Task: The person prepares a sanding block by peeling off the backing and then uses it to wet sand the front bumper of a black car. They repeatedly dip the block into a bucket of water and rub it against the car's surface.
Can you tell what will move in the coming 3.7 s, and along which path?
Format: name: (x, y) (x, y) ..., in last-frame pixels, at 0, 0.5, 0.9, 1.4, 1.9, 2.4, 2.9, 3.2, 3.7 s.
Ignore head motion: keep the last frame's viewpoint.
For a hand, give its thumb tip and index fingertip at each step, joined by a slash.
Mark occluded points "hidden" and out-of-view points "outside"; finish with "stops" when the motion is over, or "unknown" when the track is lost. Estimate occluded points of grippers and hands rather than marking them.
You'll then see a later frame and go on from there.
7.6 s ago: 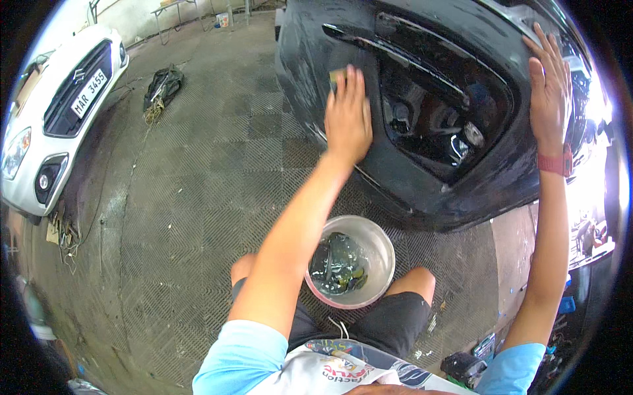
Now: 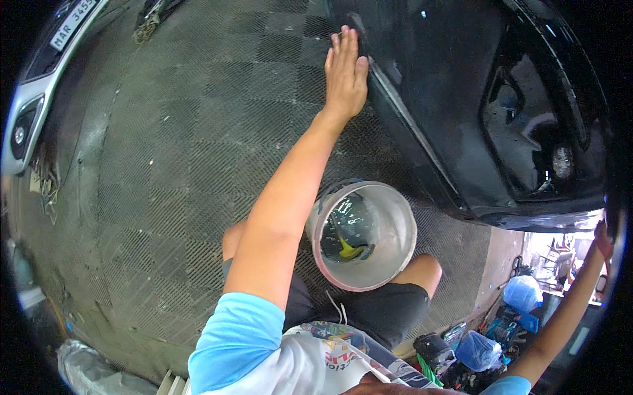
translucent plastic bucket: (362, 236) (362, 236) (362, 236) (362, 236) (362, 237) (338, 199) (281, 128) (270, 122) (263, 88)
black and yellow sanding block: (350, 44) (361, 79) (388, 149) (338, 196) (374, 179) (321, 111) (251, 73) (232, 57) (248, 96)
left hand: (364, 52)/(348, 25) (370, 80)/(349, 58) (400, 149)/(383, 127) (363, 196)/(355, 173) (382, 181)/(382, 165) (321, 120)/(331, 95) (248, 82)/(245, 62) (230, 84)/(225, 52) (241, 105)/(241, 94)

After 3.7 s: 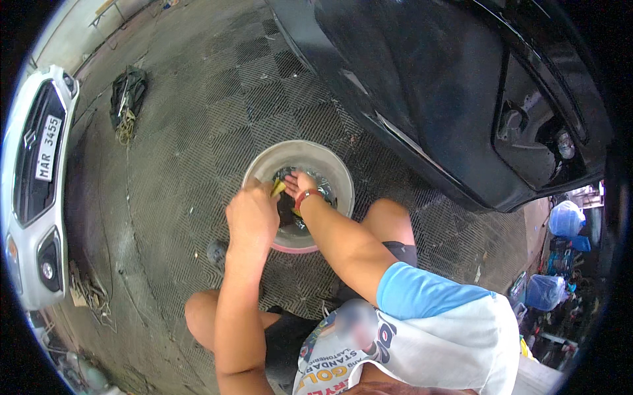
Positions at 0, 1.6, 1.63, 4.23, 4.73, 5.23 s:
black and yellow sanding block: (276, 189) (286, 81) (278, 52) hidden (401, 124) (263, 117)
left hand: (274, 199)/(269, 189) (275, 79)/(297, 65) (267, 54)/(287, 36) (335, 20)/outside (396, 169)/(413, 139) (246, 96)/(275, 94)

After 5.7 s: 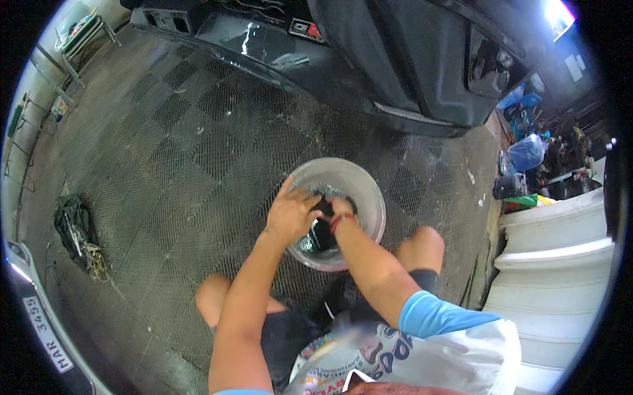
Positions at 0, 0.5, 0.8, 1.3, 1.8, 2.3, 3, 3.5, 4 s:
black and yellow sanding block: (320, 208) (325, 201) (346, 155) (405, 15) (437, 142) (427, 55) (430, 80) (432, 93) (431, 101)
left hand: (320, 213)/(320, 194) (306, 208)/(303, 197) (319, 203)/(315, 192) (319, 201)/(314, 190) (319, 197)/(313, 187) (319, 198)/(314, 190) (318, 196)/(313, 187) (323, 193)/(318, 189) (325, 195)/(319, 189)
right hand: (324, 195)/(323, 195) (327, 193)/(322, 190) outside (429, 39)/(390, 9) (434, 153)/(434, 125) (407, 50)/(419, 37) (382, 2)/outside (429, 98)/(427, 86) (433, 110)/(428, 96)

